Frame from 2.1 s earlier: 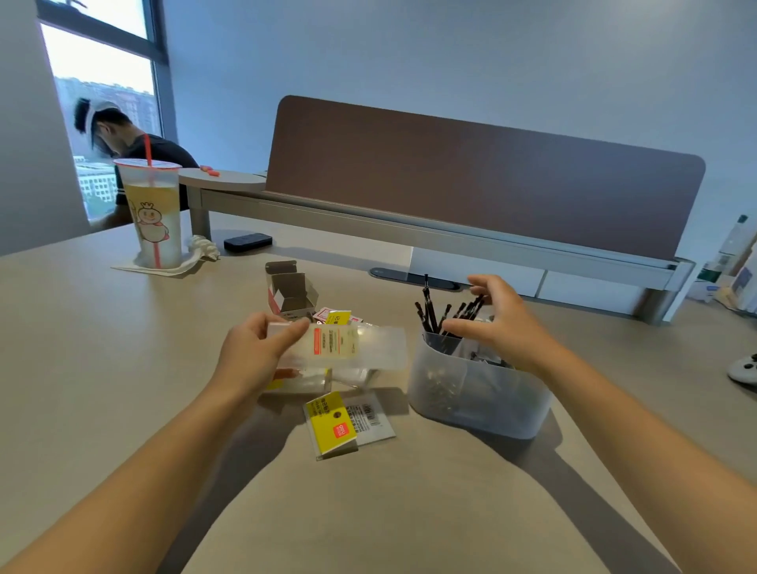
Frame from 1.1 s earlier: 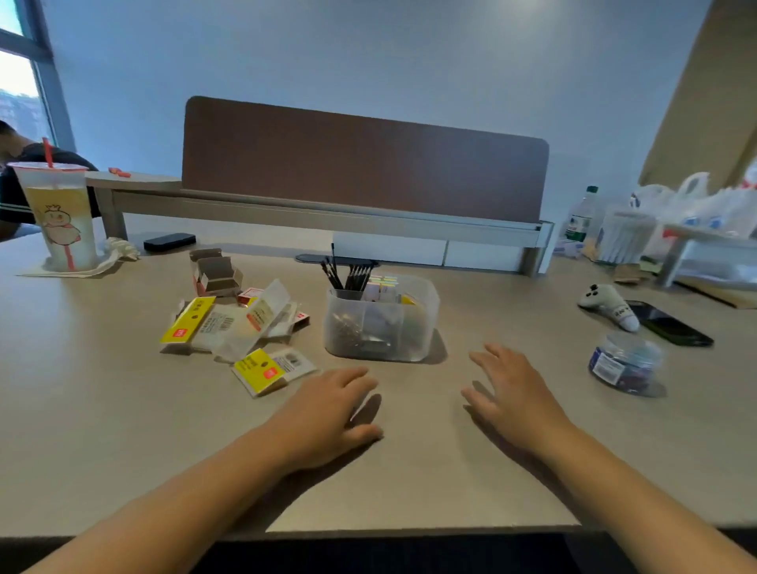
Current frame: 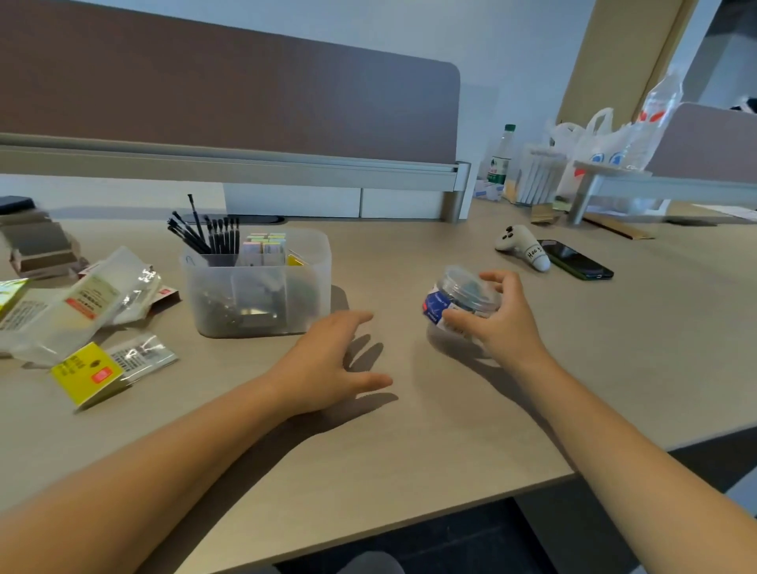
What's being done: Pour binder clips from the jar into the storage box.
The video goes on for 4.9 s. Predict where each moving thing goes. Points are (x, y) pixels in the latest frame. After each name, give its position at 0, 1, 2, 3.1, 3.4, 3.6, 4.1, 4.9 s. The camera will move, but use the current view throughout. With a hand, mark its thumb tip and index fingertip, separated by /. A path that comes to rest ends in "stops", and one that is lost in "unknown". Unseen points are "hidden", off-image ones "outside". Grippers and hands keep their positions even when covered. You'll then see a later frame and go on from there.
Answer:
clear jar with blue label: (459, 303) (264, 313) (228, 298) (230, 315) (234, 321) (227, 317) (238, 320) (235, 323)
round clear jar lid: (470, 288) (291, 293) (277, 283) (266, 300) (281, 304) (277, 297) (291, 297) (361, 345)
bunch of colored binder clips: (455, 314) (267, 327) (238, 313) (243, 330) (246, 339) (241, 335) (247, 341) (246, 331)
left hand: (395, 375)/(382, 303) (317, 350)/(295, 301) (286, 351)/(285, 294) (283, 369)/(273, 308) (281, 365)/(268, 304) (271, 366)/(272, 302) (278, 368)/(271, 306) (265, 375)/(274, 306)
right hand: (441, 309)/(474, 272) (279, 301)/(296, 255) (256, 293)/(272, 249) (272, 322)/(258, 247) (255, 308)/(273, 261) (263, 323)/(256, 259) (262, 318)/(270, 258) (307, 338)/(318, 278)

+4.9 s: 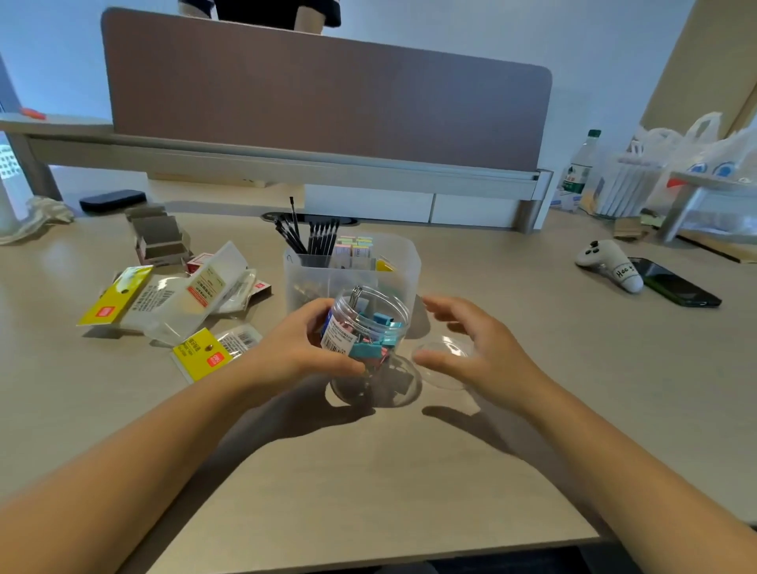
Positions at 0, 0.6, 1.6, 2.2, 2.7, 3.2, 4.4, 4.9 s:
clear jar with blue label: (362, 329) (403, 225) (383, 199) (382, 206) (384, 206) (385, 203) stops
bunch of colored binder clips: (371, 337) (405, 234) (387, 202) (385, 209) (389, 208) (391, 215) (391, 218) (389, 236)
left hand: (369, 378)/(369, 310) (394, 190)/(412, 211) (380, 189)/(377, 178) (377, 201)/(376, 176) (378, 209)/(380, 171) (379, 213)/(383, 167) stops
right hand: (403, 345)/(412, 286) (412, 221)/(426, 186) (414, 213)/(402, 216) (389, 240)/(390, 235) (385, 251)/(392, 231) stops

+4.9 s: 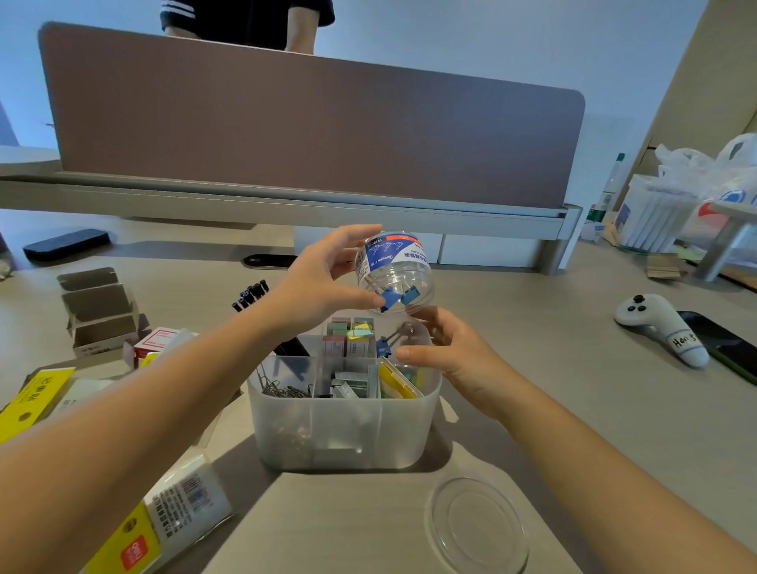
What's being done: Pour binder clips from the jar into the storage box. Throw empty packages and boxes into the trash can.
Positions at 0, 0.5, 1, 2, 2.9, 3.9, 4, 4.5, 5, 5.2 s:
clear jar with blue label: (394, 271) (397, 279) (398, 281) (412, 275) (139, 426) hidden hidden hidden outside outside
round clear jar lid: (478, 525) (478, 525) (478, 525) (478, 525) (267, 573) hidden hidden hidden hidden hidden
bunch of colored binder clips: (396, 322) (403, 356) stops
left hand: (385, 298)/(385, 225) (379, 311)/(388, 237) (379, 313)/(379, 242) (408, 281)/(386, 223) (36, 500)/(60, 476) unknown
right hand: (388, 345)/(397, 302) (390, 342)/(398, 308) (392, 342)/(402, 306) (427, 341)/(423, 322) outside/(241, 455) unknown

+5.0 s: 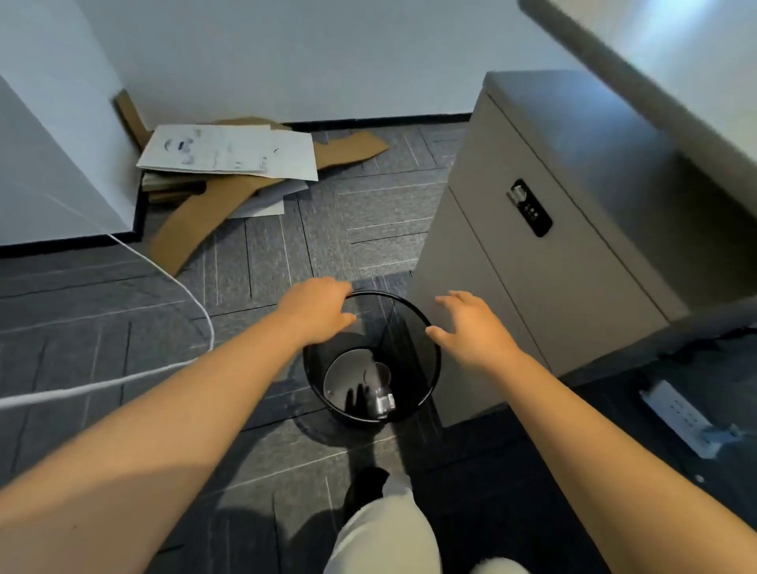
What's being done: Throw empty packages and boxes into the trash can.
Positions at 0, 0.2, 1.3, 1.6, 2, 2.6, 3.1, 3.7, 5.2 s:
clear plastic pen refill package: outside outside outside outside outside outside outside (375, 290) (360, 452)
small clear packet with yellow header: hidden hidden hidden hidden hidden hidden hidden (530, 348) (383, 433)
left hand: (355, 311)/(346, 290) (367, 280)/(363, 246) unknown
right hand: (426, 323)/(436, 289) (466, 305)/(477, 256) unknown

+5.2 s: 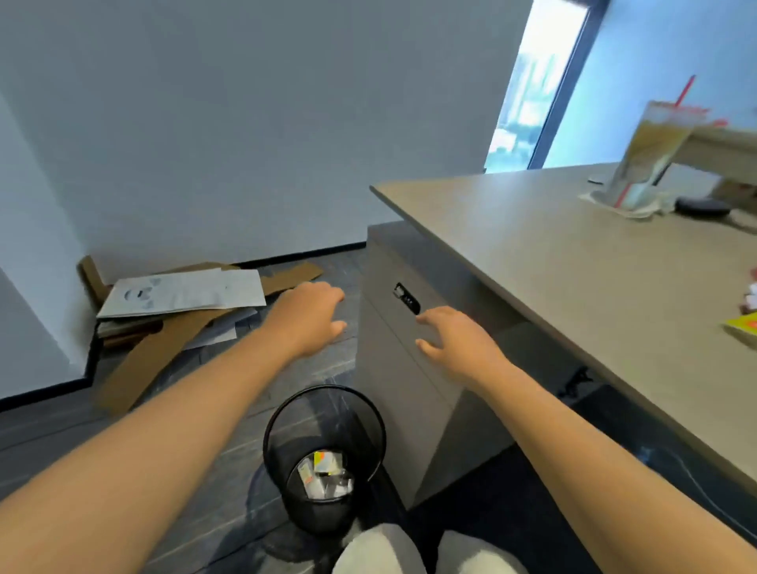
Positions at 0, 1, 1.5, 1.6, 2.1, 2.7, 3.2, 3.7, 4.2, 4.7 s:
wide clear packet with yellow header: (745, 325) (745, 325) (723, 330) (707, 320) (678, 299) (694, 311) (638, 288) (331, 284) (304, 411) (311, 487)
wide clear packet with yellow header: outside outside outside outside outside (741, 338) (682, 311) (353, 297) (312, 414) (334, 461)
small red and white staple box: outside outside outside outside outside outside outside (446, 290) (351, 391) (332, 424)
left hand: (347, 318)/(342, 291) outside outside/(740, 297) outside/(721, 299) outside/(718, 294) outside/(734, 283) (717, 303)/(680, 260) (341, 295)/(311, 263) (296, 399)/(278, 382) (306, 415)/(294, 412)
right hand: (412, 332)/(412, 306) outside outside outside outside outside outside (445, 304)/(459, 258) (359, 398)/(357, 381) (351, 418)/(354, 401)

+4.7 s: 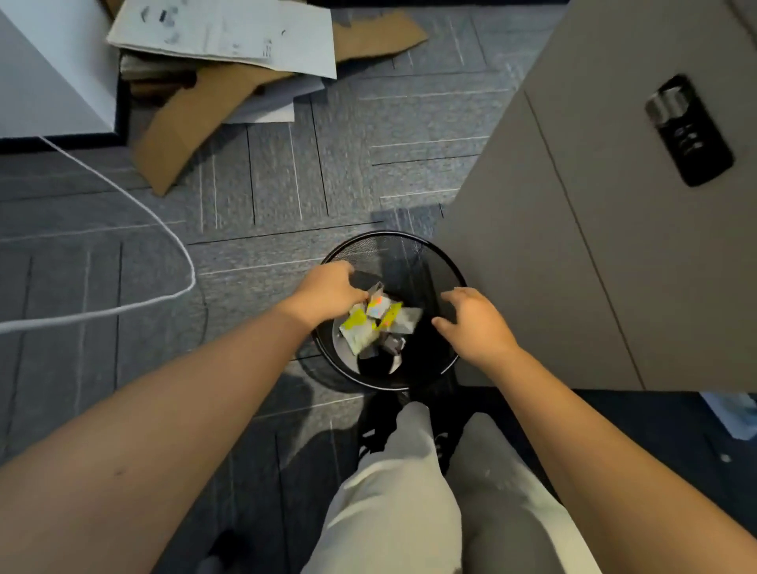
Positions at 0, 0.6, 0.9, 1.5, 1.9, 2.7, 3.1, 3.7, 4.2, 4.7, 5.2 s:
small red and white staple box: (403, 295) (363, 303) stops
left hand: (369, 288)/(352, 275) (574, 168)/(537, 85) unknown
right hand: (434, 313)/(442, 285) outside unknown

